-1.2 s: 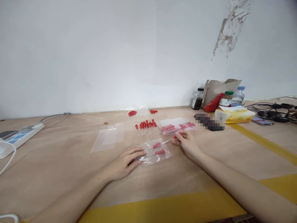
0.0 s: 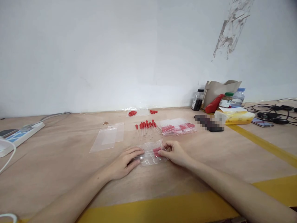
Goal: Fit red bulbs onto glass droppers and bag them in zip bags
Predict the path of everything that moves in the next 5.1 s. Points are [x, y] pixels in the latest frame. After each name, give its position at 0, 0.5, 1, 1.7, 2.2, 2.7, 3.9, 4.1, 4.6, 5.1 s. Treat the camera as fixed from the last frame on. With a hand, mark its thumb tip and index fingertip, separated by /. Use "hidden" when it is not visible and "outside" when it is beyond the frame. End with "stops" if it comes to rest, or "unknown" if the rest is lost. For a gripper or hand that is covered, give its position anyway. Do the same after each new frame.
red-bulb glass dropper: hidden hidden [155, 128] [178, 135] [172, 139] [163, 145] [151, 148] stops
red-bulb glass dropper: hidden hidden hidden [155, 129] [155, 129] [155, 129] [155, 127] [164, 119] [175, 137] [167, 141]
right hand: [158, 152]/[163, 152] [166, 131]/[165, 132] [152, 128]/[153, 126] [176, 130]/[182, 124] [173, 134]/[178, 132] [171, 142]/[172, 140] [149, 121]/[149, 116] [164, 118]/[164, 110] [175, 134]/[180, 128] [170, 140]/[172, 137]

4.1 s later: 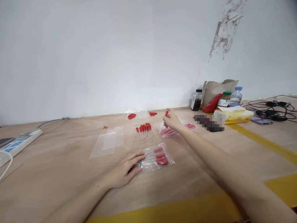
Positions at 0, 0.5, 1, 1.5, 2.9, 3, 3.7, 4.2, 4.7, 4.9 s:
clear zip bag: [155, 157] [154, 158] [154, 157] [154, 158] [164, 129] stops
clear zip bag: [103, 146] [103, 146] [103, 146] [103, 146] [106, 140] [107, 140] [147, 157] [150, 158] stops
red-bulb glass dropper: [164, 121] [176, 139] [168, 144] [154, 153] hidden hidden hidden hidden hidden hidden
red-bulb glass dropper: hidden hidden hidden hidden hidden hidden [150, 130] [161, 125] [172, 141] [172, 142]
left hand: [140, 168]/[147, 157] [140, 168]/[147, 157] [140, 168]/[147, 157] [140, 168]/[147, 157] [111, 144]/[110, 143] [110, 143]/[110, 142] [135, 171]/[141, 156] [137, 171]/[142, 156] unknown
right hand: [163, 120]/[163, 112] [175, 136]/[180, 130] [171, 142]/[172, 139] [167, 149]/[163, 140] [166, 129]/[171, 129] [166, 130]/[171, 128] [152, 130]/[152, 126] [159, 126]/[162, 115] [172, 134]/[176, 130] [171, 135]/[175, 131]

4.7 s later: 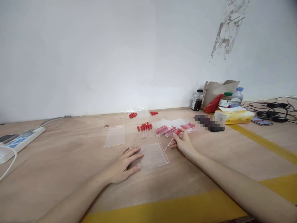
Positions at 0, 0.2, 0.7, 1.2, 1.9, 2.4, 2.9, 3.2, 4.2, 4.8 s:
red-bulb glass dropper: [173, 139] [173, 140] [164, 145] [159, 152] [154, 156] stops
red-bulb glass dropper: hidden hidden hidden hidden hidden [153, 130] [166, 134] [178, 137] [163, 146] [153, 153]
right hand: [173, 133]/[177, 129] [172, 134]/[176, 130] [169, 138]/[172, 138] [165, 154]/[165, 152] [166, 152]/[163, 152] [153, 130]/[153, 127] unknown

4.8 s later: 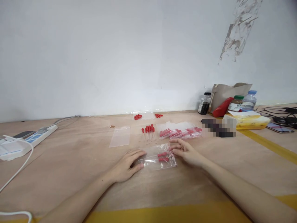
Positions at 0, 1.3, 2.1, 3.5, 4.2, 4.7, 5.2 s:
red-bulb glass dropper: [154, 132] [176, 132] [177, 143] [155, 152] [155, 152] [155, 152] hidden
red-bulb glass dropper: hidden hidden [152, 131] [154, 131] [174, 124] [182, 139] [166, 151]
right hand: [172, 151]/[171, 144] [175, 128]/[177, 120] [177, 141]/[182, 137] [154, 127]/[154, 128] [172, 120]/[169, 119] [184, 134]/[187, 131] [173, 151]/[174, 149]

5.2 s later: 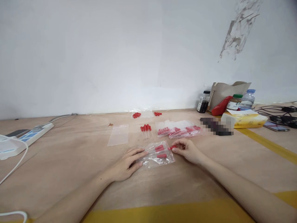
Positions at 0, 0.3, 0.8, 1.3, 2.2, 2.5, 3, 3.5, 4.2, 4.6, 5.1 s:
clear zip bag: [156, 154] [156, 155] [157, 155] [157, 155] [157, 156] [157, 155] [157, 156] [156, 156] [156, 157] [157, 161] [173, 129]
red-bulb glass dropper: [166, 150] [156, 154] hidden hidden hidden hidden hidden hidden hidden hidden hidden
red-bulb glass dropper: hidden hidden [154, 129] [162, 125] [179, 142] [178, 142] [168, 149] [157, 153] hidden hidden hidden
left hand: [142, 163]/[149, 153] [142, 163]/[149, 153] [142, 164]/[149, 157] [142, 164]/[149, 157] [141, 163]/[149, 156] [142, 164]/[149, 156] [142, 163]/[148, 153] [142, 163]/[148, 152] [142, 164]/[149, 152] [142, 167]/[149, 153] [125, 141]/[122, 134]
right hand: [172, 149]/[173, 147] [171, 149]/[169, 146] [154, 130]/[153, 127] [163, 123]/[162, 118] [178, 139]/[184, 133] [176, 141]/[183, 137] [173, 151]/[171, 146] [168, 150]/[168, 143] [167, 151]/[170, 146] [165, 150]/[170, 149] [184, 122]/[187, 124]

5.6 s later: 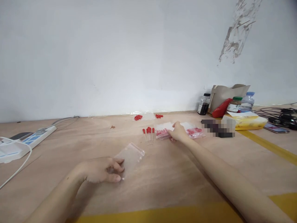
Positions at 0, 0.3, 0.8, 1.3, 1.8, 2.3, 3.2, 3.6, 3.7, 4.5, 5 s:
clear zip bag: [128, 160] [134, 167] [142, 163] [145, 164] [146, 163] [145, 164] [148, 167] [158, 160] [159, 161] [156, 161] [160, 161]
red-bulb glass dropper: [153, 134] [153, 134] [154, 131] [176, 144] [174, 147] [174, 148] [160, 165] stops
red-bulb glass dropper: hidden hidden hidden [151, 134] [151, 134] [151, 134] [151, 134] [151, 134] [151, 134] [149, 135] [158, 123]
left hand: [120, 178]/[124, 172] [133, 180]/[141, 161] [148, 174]/[153, 162] [149, 171]/[156, 160] [149, 171]/[156, 160] [149, 171]/[156, 161] [156, 178]/[160, 159] [147, 174]/[154, 162] [148, 174]/[155, 162] [146, 171]/[153, 166] [146, 171]/[155, 166]
right hand: [168, 129]/[172, 126] [156, 128]/[156, 128] [152, 128]/[152, 126] [178, 138]/[181, 137] [177, 141]/[178, 139] [175, 143]/[177, 140] [164, 166]/[168, 161] [173, 160]/[170, 162] [175, 160]/[171, 163] [147, 128]/[149, 127] [159, 120]/[158, 119]

